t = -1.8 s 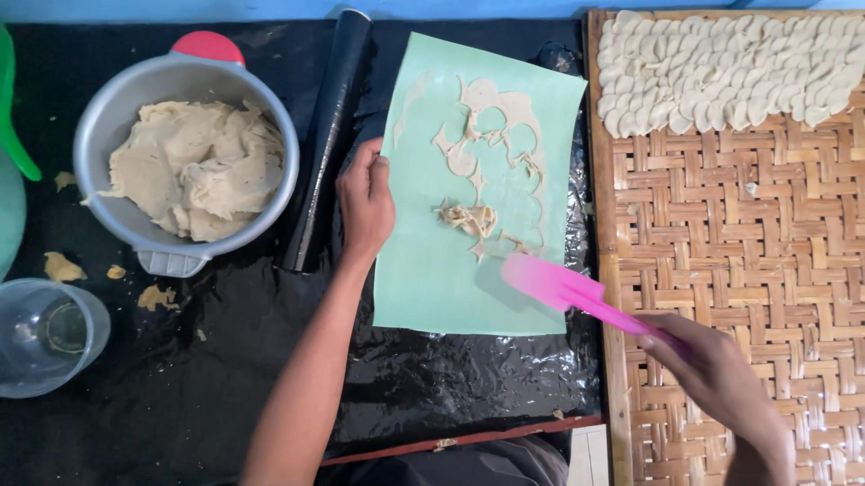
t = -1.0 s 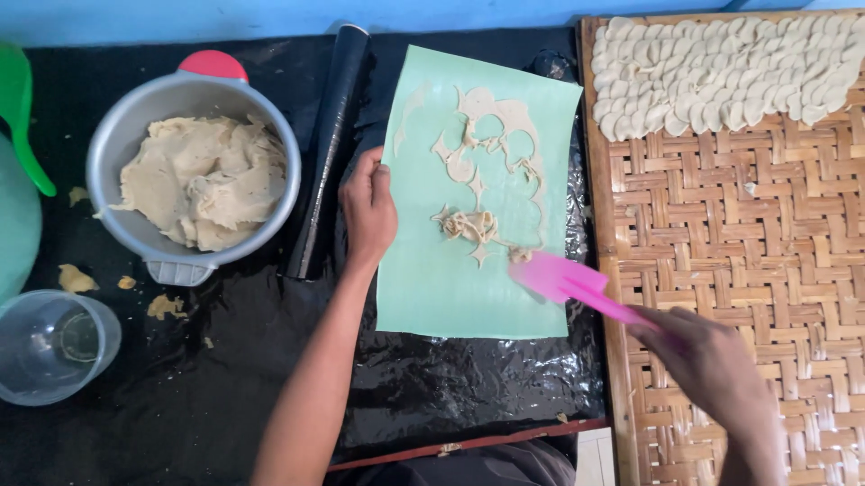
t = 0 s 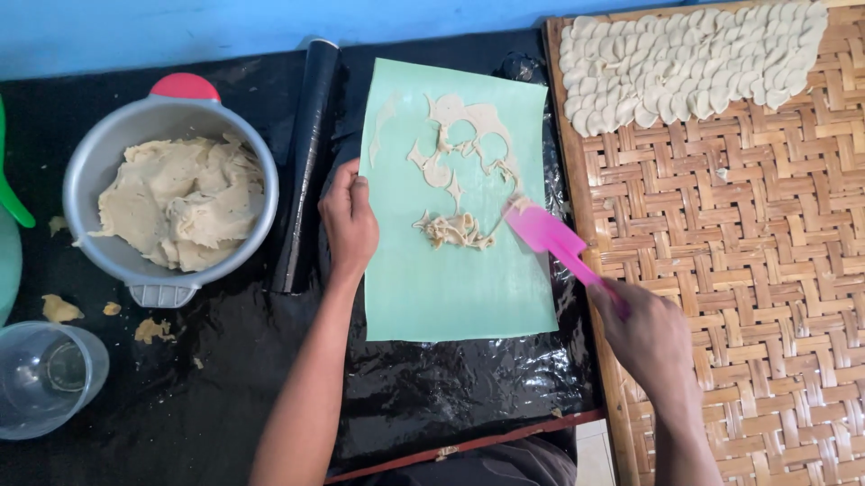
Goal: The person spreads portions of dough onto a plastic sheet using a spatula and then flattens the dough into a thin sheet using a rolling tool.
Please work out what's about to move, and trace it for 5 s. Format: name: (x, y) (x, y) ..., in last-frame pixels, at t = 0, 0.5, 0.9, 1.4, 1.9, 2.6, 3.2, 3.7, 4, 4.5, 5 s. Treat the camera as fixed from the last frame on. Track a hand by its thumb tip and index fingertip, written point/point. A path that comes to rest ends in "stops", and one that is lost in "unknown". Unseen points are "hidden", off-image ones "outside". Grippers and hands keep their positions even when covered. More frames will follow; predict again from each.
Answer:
pink spatula: (569, 258) (501, 245) (563, 203) (507, 195) (529, 190) (493, 200) (428, 179) (509, 214) (522, 212) (490, 235) (545, 263)
light green plastic sheet: (458, 203) (456, 207) (454, 226) (446, 252) (446, 244) (444, 252) (445, 251) (447, 247) stops
dough scraps forming a flat sheet: (462, 203) (448, 200) (453, 208) (438, 226) (440, 234) (441, 245) (445, 242) (444, 239) (441, 244) (440, 256) (438, 264)
left hand: (358, 178)/(367, 161) (358, 178)/(365, 163) (353, 197)/(360, 182) (344, 223)/(343, 195) (367, 212)/(344, 177) (374, 326)/(334, 294) stops
right hand: (593, 289)/(601, 283) (549, 291)/(535, 250) (581, 259)/(584, 238) (534, 229)/(532, 198) (556, 232)/(550, 201) (533, 226)/(510, 197) (472, 189)/(448, 163) (559, 244)/(537, 216) (560, 252)/(541, 212) (534, 255)/(510, 229) (577, 311)/(571, 274)

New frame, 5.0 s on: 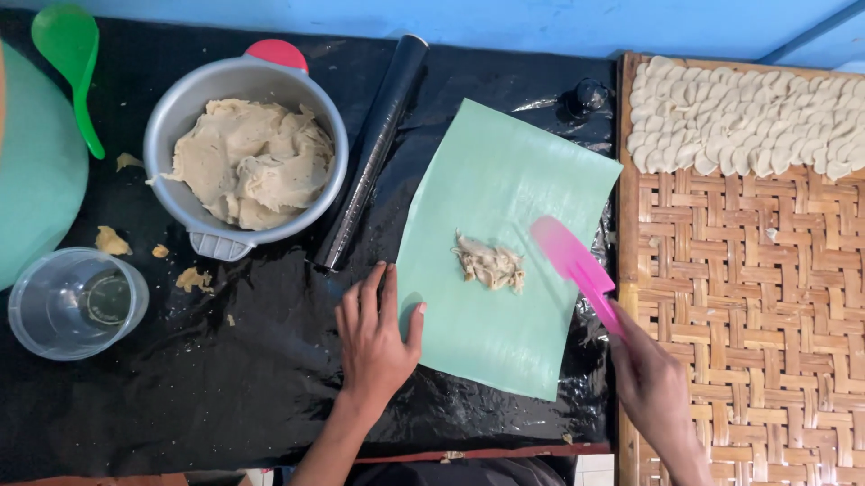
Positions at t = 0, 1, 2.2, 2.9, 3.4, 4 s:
pink spatula: (591, 286) (594, 327) (555, 312) (566, 288) (681, 238) (658, 230)
black rolling pin: (372, 153) (372, 153) (372, 153) (372, 153) (382, 165) (392, 171)
left hand: (420, 306)/(390, 269) (423, 309)/(394, 271) (423, 311)/(394, 275) (425, 311)/(400, 283) (404, 232)/(371, 189) (407, 211)/(376, 177)
right hand: (615, 340)/(616, 302) (629, 374)/(634, 350) (593, 343)/(592, 318) (598, 334)/(591, 319) (688, 296)/(708, 271) (552, 256)/(595, 211)

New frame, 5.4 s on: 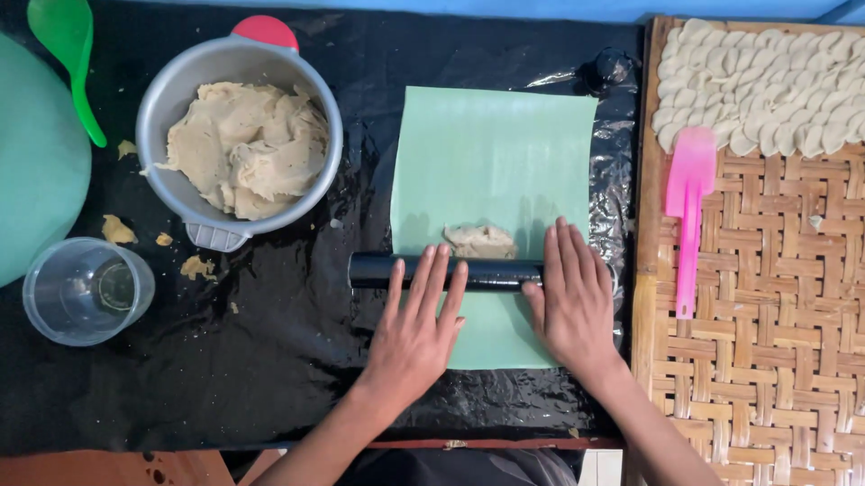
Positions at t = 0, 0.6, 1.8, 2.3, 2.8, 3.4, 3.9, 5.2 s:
black rolling pin: (481, 274) (488, 251) (498, 300) (498, 257) (504, 227) (498, 282) (501, 271) (501, 337)
dough scraps forming a flat sheet: (480, 244) (493, 263) (481, 259) (490, 280) (486, 259) (475, 252) (484, 260) (483, 277)
left hand: (465, 321)/(460, 264) (457, 273)/(458, 229) (439, 310)/(449, 277) (470, 256)/(441, 203) (483, 162)/(452, 109) (457, 300)/(453, 259) (482, 254)/(452, 198) (459, 390)/(452, 339)
right hand: (529, 279)/(556, 228) (540, 254)/(554, 218) (547, 320)/(566, 286) (537, 245)/(550, 202) (560, 153)/(579, 124) (539, 266)/(546, 242) (531, 238)/(544, 196) (545, 377)/(559, 335)

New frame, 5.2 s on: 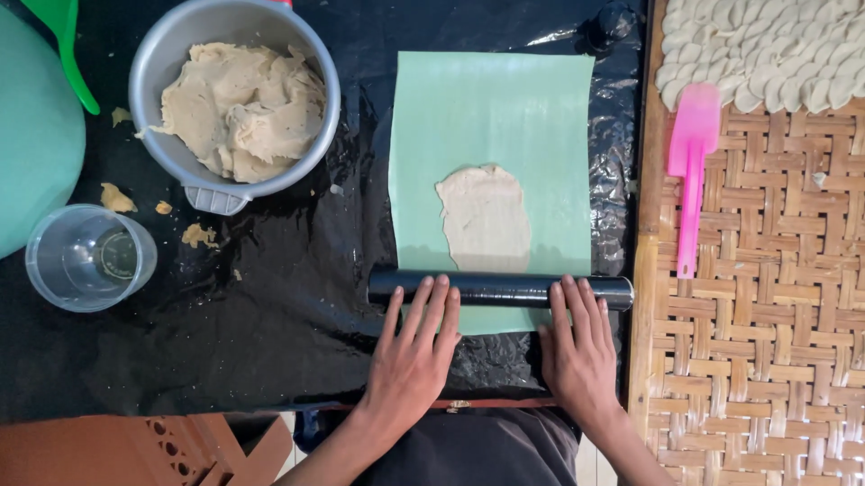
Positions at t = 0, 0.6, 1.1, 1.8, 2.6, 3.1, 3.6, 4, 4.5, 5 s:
black rolling pin: (500, 289) (496, 274) (490, 218) (489, 256) (496, 161) (499, 144) (502, 171) (488, 215) (499, 162) (503, 127)
dough scraps forming a flat sheet: (484, 227) (483, 225) (485, 234) (479, 228) (483, 221) (487, 225) (479, 260) (476, 257) (480, 248) (476, 245)
left hand: (460, 341)/(451, 293) (450, 300)/(443, 259) (466, 183)/(431, 126) (450, 283)/(443, 241) (481, 112)/(437, 44) (475, 124)/(456, 92) (458, 194)/(465, 138) (448, 246)/(444, 207) (476, 128)/(450, 69) (473, 95)/(452, 71)
right hand: (545, 325)/(559, 284) (526, 297)/(547, 255) (527, 171)/(544, 120) (518, 275)/(550, 212) (516, 87)/(533, 34) (503, 52)/(512, 49) (539, 111)/(549, 82) (522, 235)/(539, 190) (533, 123)/(555, 68) (576, 26)/(578, 34)

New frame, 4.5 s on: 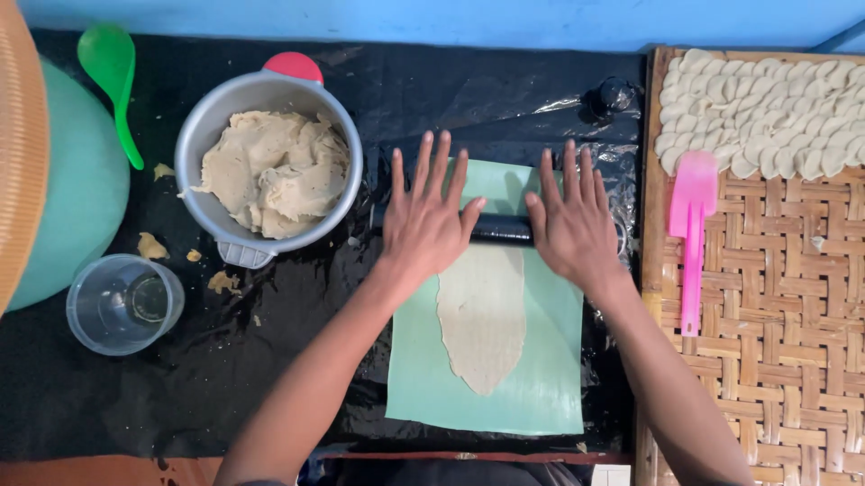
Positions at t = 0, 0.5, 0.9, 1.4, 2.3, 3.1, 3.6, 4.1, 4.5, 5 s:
pink spatula: (695, 236) (695, 236) (695, 236) (695, 236) (695, 236) (688, 239) (617, 262) (237, 250) (267, 181) (283, 163)
black rolling pin: (501, 229) (507, 196) (504, 196) (491, 236) (443, 249) (361, 214) stops
dough scraps forming a flat sheet: (482, 308) (480, 303) (474, 299) (475, 287) (493, 260) stops
left hand: (481, 200)/(459, 151) (479, 173)/(461, 152) (470, 224)/(461, 181) (473, 285)/(442, 214) (416, 316)/(388, 281) (371, 306)/(368, 309) (443, 321)/(428, 284) (239, 248)/(228, 220) (253, 193)/(253, 195) (266, 182)/(249, 147)
right hand: (531, 197)/(551, 152) (567, 120)/(569, 126) (555, 150)/(563, 165) (520, 239)/(546, 187) (587, 169)/(575, 144) (679, 272)/(704, 276) (596, 308)/(586, 305) (364, 243)/(382, 212) (337, 200)/(361, 156) (328, 204)/(344, 168)

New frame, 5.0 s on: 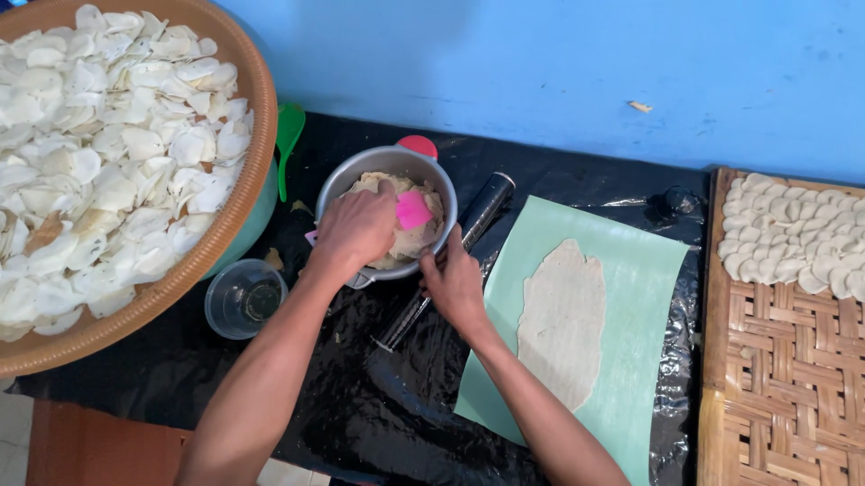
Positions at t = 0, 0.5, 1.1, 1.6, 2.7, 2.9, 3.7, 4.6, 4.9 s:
pink spatula: (397, 213) (387, 249) (385, 268) (521, 364) (515, 368) (539, 383) (370, 257) stops
light green plastic sheet: (574, 335) (574, 335) (574, 335) (583, 335) (569, 306) stops
black rolling pin: (443, 261) (443, 261) (443, 261) (443, 261) (443, 261) (443, 261) (443, 261) (533, 322) (540, 382)
small lump of dough: hidden hidden (465, 211) (621, 365) (624, 382) (619, 370) (596, 380) stops
left hand: (382, 226)/(376, 198) (387, 253)/(378, 240) (395, 273)/(376, 260) (520, 375)/(525, 341) (495, 377)/(542, 358) (537, 399)/(577, 374) (369, 291)/(383, 240) (494, 364)/(477, 313) (500, 384)/(527, 353)
right hand: (424, 252)/(441, 226) (424, 253)/(444, 222) (436, 299)/(462, 257) outside/(594, 454) (596, 448)/(591, 427) (595, 449)/(590, 428) (597, 452)/(588, 428) (573, 460)/(572, 437) (623, 415)/(636, 385)

